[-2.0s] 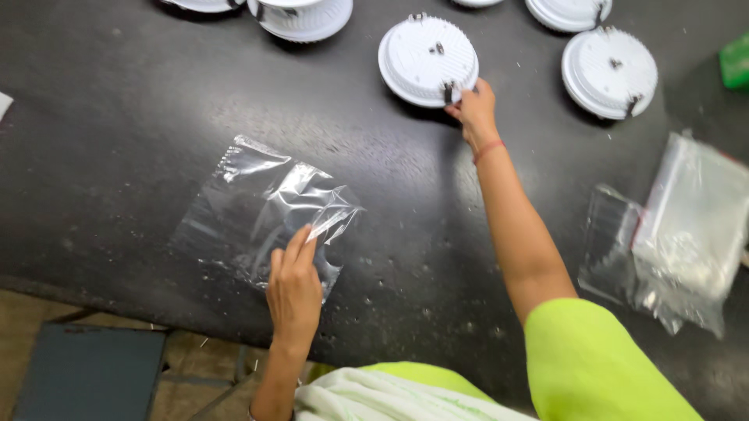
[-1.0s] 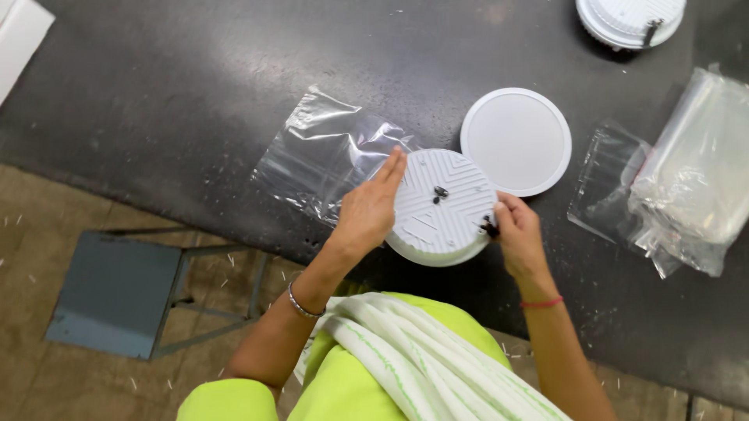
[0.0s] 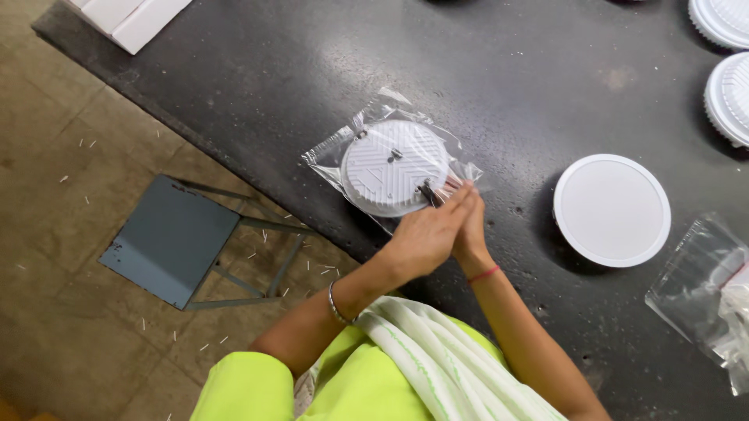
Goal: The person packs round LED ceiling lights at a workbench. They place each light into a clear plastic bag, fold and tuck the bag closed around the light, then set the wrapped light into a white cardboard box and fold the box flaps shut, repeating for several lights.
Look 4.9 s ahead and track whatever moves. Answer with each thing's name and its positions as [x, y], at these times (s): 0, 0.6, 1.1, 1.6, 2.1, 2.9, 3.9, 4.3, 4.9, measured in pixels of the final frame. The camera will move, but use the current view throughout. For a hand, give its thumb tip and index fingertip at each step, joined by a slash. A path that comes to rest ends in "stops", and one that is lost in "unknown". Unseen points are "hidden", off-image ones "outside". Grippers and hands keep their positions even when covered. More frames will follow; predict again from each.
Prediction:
round white LED ceiling light: [394, 167] [381, 156] [438, 169] [530, 313] [559, 336] [557, 345] [543, 329] [541, 321] [429, 161]
clear plastic bag: [390, 161] [383, 160] [454, 163] [540, 293] [565, 319] [565, 333] [548, 325] [548, 316] [423, 166]
left hand: [447, 228]/[471, 189] [389, 223]/[404, 186] [410, 163]/[415, 164] [506, 232]/[507, 242] [549, 270]/[552, 254] [571, 310]/[569, 293] [515, 279]/[546, 290] [521, 283]/[544, 274] [403, 131]/[401, 114]
right hand: [458, 187]/[445, 181] [433, 183]/[432, 171] [590, 198]/[578, 187] [559, 287]/[543, 271] [564, 302]/[548, 275] [563, 281]/[552, 273] [560, 301]/[551, 296] [554, 303]/[546, 289] [645, 324]/[651, 316]

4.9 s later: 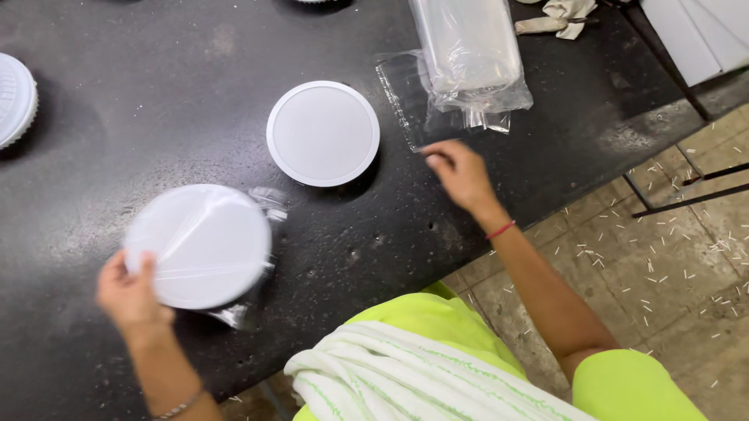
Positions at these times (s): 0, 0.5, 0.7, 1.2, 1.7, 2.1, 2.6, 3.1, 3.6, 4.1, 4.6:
round white LED ceiling light: [198, 246] [107, 240] stops
round white LED ceiling light: [323, 133] [323, 133] [323, 133] [323, 133] [323, 133] [323, 133] [323, 133] [323, 133] [323, 133] [328, 78] [430, 190]
clear plastic bag: [206, 249] [118, 240] stops
clear plastic bag: [408, 99] [416, 100] [430, 157] [415, 218] [385, 227] [323, 237] [266, 304] [16, 208] [221, 250] [250, 250] [299, 223]
left hand: [152, 253]/[133, 246] [198, 237]/[149, 223] [393, 221]/[362, 174] [411, 154]/[385, 126] [339, 171]/[337, 169] [238, 237]/[239, 245] [147, 309]/[161, 323] outside [269, 289]/[258, 270] [304, 270]/[292, 230] [364, 233]/[344, 188]
right hand: [427, 157]/[425, 148] [464, 121]/[469, 122] [435, 193]/[441, 190] [472, 231]/[464, 232] [412, 178]/[406, 167] [339, 148]/[343, 157] [290, 205]/[296, 211] [100, 117]/outside [344, 200]/[326, 196] [366, 99]/[360, 93] [491, 186]/[472, 174]

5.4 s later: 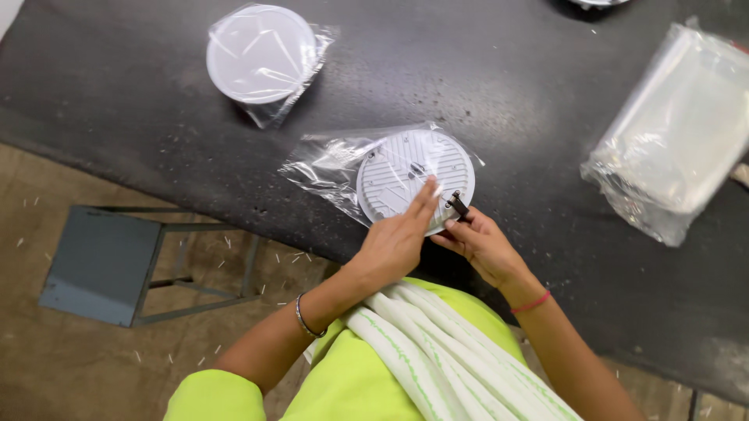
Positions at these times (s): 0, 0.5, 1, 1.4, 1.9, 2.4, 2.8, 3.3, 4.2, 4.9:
round white LED ceiling light: [415, 182] [364, 157] [358, 154] [423, 200] [436, 247] [437, 254] [450, 259] [433, 255] [450, 252] [438, 120]
clear plastic bag: [372, 173] [358, 156] [357, 156] [421, 182] [434, 225] [439, 242] [456, 250] [436, 245] [451, 244] [432, 114]
left hand: [410, 233]/[436, 187] [383, 259]/[409, 203] [377, 205]/[385, 196] [373, 141]/[382, 150] [411, 175]/[414, 183] [443, 191]/[436, 175] [488, 229]/[462, 198] [452, 208]/[456, 182] [453, 242]/[459, 212] [317, 153]/[315, 115]
right hand: [452, 222]/[441, 212] [403, 192]/[394, 185] [406, 197]/[396, 189] [552, 159]/[533, 154] [470, 221]/[459, 201] [464, 200]/[450, 194] [466, 205]/[455, 201] [465, 203]/[463, 217] [469, 224]/[468, 215] [484, 163]/[484, 160]

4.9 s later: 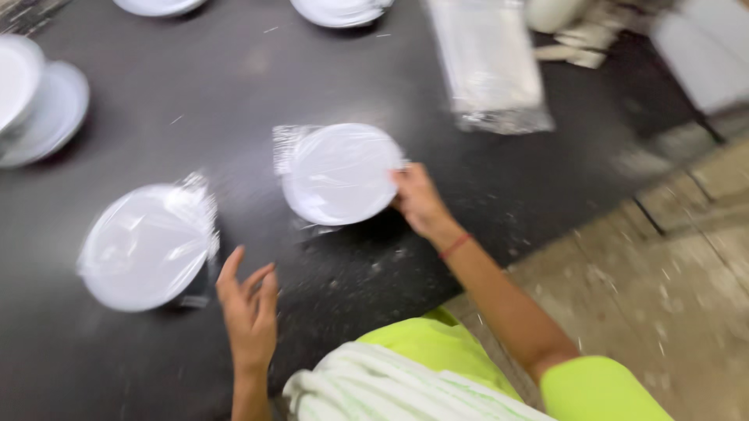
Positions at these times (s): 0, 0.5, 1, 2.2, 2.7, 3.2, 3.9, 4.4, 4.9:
round white LED ceiling light: [343, 173] [316, 177] [316, 177] [316, 177] [316, 177] [316, 177] [316, 177] [294, 143] [239, 347]
clear plastic bag: [336, 173] [315, 178] [315, 178] [315, 178] [315, 178] [315, 178] [315, 178] [288, 143] [242, 350]
white cardboard box: hidden outside outside [504, 159] [399, 202] [311, 305] outside [225, 420] outside
white cardboard box: hidden [705, 65] [705, 65] outside outside [744, 307] [445, 214] [426, 233] [426, 233]
left hand: [271, 277]/[241, 250] [311, 259]/[299, 240] [474, 227]/[470, 212] [422, 198]/[403, 189] [309, 248]/[321, 241] [226, 331]/[229, 324] outside outside outside
right hand: [394, 172]/[391, 170] [564, 130]/[566, 121] [748, 49]/outside outside unknown

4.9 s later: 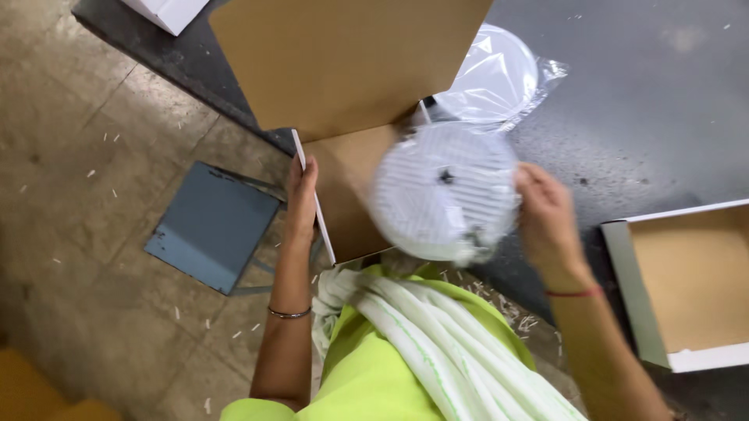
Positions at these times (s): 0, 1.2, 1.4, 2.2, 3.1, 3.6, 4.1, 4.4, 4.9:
round white LED ceiling light: [489, 75] [730, 200] outside [667, 223] stops
round white LED ceiling light: [446, 191] [383, 128] [429, 118] [448, 134] [479, 128] [479, 128] hidden hidden hidden
clear plastic bag: [500, 80] [719, 207] outside [667, 223] stops
clear plastic bag: [446, 194] [382, 126] [426, 118] [448, 134] [480, 126] [480, 126] hidden hidden hidden
white cardboard box: [357, 175] [383, 111] [429, 101] [450, 127] [486, 130] [490, 126] [479, 145] [485, 135] [528, 35]
white cardboard box: [691, 287] [691, 287] [691, 287] [665, 246] [684, 179] stops
left hand: [308, 159]/[307, 146] [349, 105]/[330, 72] [398, 100]/[370, 56] [389, 96]/[386, 92] [444, 52]/[415, 19] outside [402, 158]/[427, 126] [407, 183]/[428, 135] [468, 4]/outside
right hand: [525, 175]/[511, 167] outside outside [707, 294]/[726, 294] [539, 128]/[563, 106] [619, 62]/[666, 38] [542, 212]/[549, 172] [515, 227]/[538, 174] [647, 58]/[685, 22]

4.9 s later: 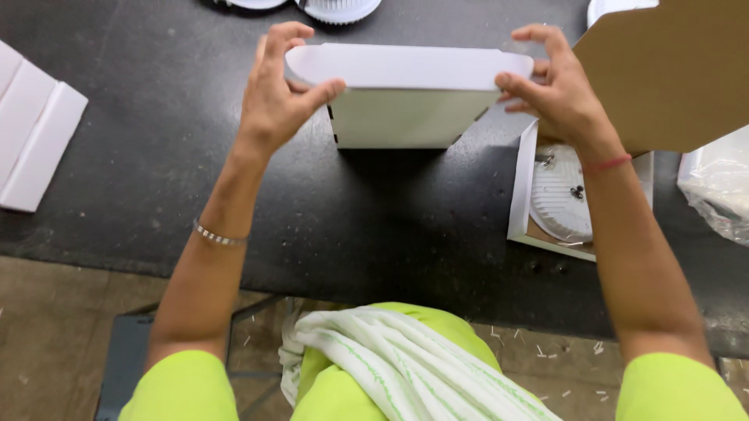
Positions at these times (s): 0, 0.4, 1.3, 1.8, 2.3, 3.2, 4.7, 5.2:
white cardboard box: [404, 97] [407, 87] [414, 84] [413, 84] [414, 84] [415, 113] hidden hidden
white cardboard box: [573, 193] [573, 193] [573, 193] [573, 193] [573, 193] [573, 193] [573, 193] [594, 194]
left hand: [342, 88]/[307, 39] [320, 27]/[316, 18] [334, 14]/[326, 13] [334, 16]/[323, 9] [330, 18]/[323, 13] [335, 144]/[319, 119] unknown
right hand: [502, 85]/[515, 47] [516, 35]/[516, 24] [520, 38]/[516, 11] [514, 47]/[512, 20] [514, 49]/[512, 25] [487, 135]/[497, 85] [412, 240]/[404, 228] [502, 221]/[522, 203]

